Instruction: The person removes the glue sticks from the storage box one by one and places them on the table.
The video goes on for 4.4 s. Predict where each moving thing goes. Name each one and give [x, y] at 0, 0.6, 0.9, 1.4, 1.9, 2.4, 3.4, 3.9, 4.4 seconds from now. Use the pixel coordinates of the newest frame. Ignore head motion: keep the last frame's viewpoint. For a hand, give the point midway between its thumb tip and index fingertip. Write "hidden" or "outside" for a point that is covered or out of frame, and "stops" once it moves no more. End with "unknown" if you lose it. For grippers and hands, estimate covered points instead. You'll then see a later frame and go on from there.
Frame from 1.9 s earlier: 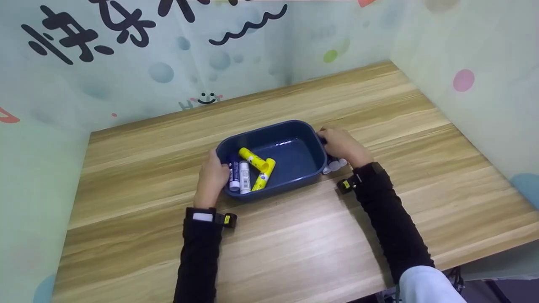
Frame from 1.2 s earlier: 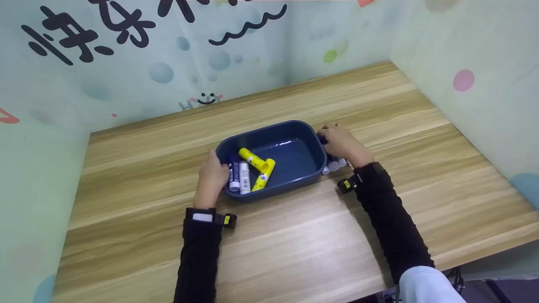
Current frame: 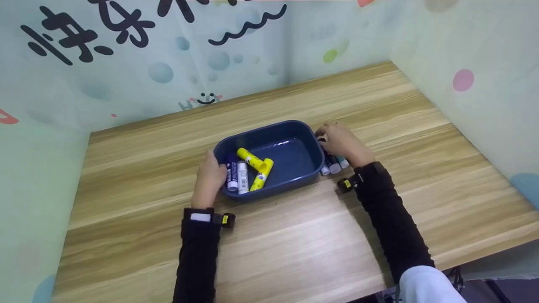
dark purple glue stick: [232, 172] [232, 172] [232, 172] [232, 172] hidden hidden [244, 181] [248, 174] [225, 167]
left hand: [216, 151] [214, 151] [214, 151] [216, 147] [247, 153] [244, 152] [245, 152] [255, 160] [224, 143]
right hand: [315, 133] [304, 126] [306, 132] stops

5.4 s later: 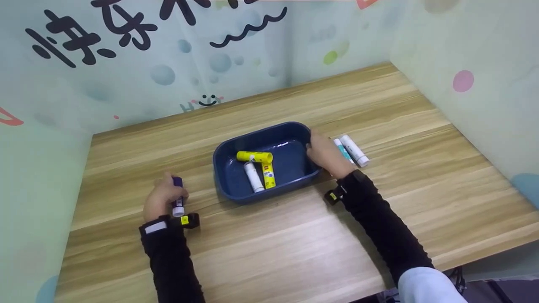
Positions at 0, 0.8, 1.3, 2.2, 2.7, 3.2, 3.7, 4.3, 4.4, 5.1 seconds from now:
yellow glue stick: [254, 157] [254, 157] [254, 157] [254, 157] [256, 160] [256, 164] [258, 169] [253, 165] [252, 161] [240, 157]
left hand: [179, 180] [178, 169] [202, 146] [258, 154] [256, 156] [263, 162] [264, 168] [260, 162] [259, 158] [238, 139]

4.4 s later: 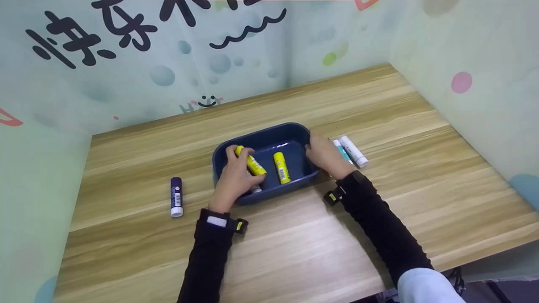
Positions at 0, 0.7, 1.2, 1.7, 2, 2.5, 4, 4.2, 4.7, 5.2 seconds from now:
yellow glue stick: [251, 162] [239, 158] [203, 163] [193, 190] [193, 192] [194, 195] [191, 188] stops
white glue stick: [254, 187] [254, 187] [254, 187] [254, 187] [254, 187] [254, 187] [254, 187] [254, 187] [254, 187] [261, 174]
left hand: [258, 158] [238, 140] [208, 146] [190, 164] [191, 167] [188, 171] [193, 170] [190, 164] [229, 139] [264, 161]

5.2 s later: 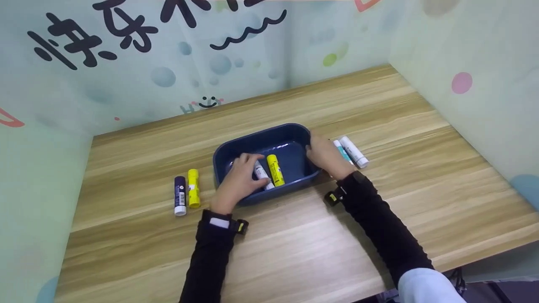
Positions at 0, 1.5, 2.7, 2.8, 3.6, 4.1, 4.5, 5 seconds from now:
white glue stick: [262, 175] [262, 171] [209, 167] [200, 171] [184, 192] [174, 205] [177, 204] [179, 204]
left hand: [264, 162] [262, 159] [218, 146] [209, 149] [175, 176] [185, 178] [190, 175] [193, 173]

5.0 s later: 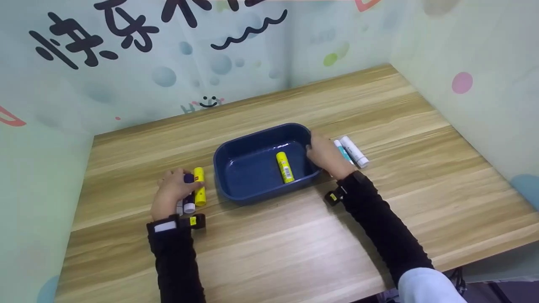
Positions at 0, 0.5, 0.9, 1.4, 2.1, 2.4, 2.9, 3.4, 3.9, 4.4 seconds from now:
yellow glue stick: [285, 167] [285, 167] [285, 167] [285, 167] [294, 165] [295, 165] [291, 165] [286, 173] [270, 170] [262, 171]
left hand: [193, 172] [193, 169] [224, 146] [277, 162] [285, 171] [291, 168] [292, 171] [276, 174] [272, 160] [263, 161]

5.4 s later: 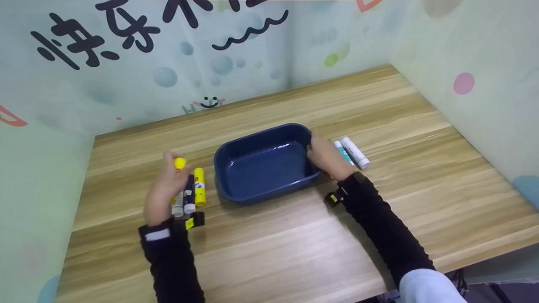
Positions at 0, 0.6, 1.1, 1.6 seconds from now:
yellow glue stick: [177, 177] [160, 201] [165, 203] [170, 203]
left hand: [183, 155] [169, 174] [177, 183] [179, 182]

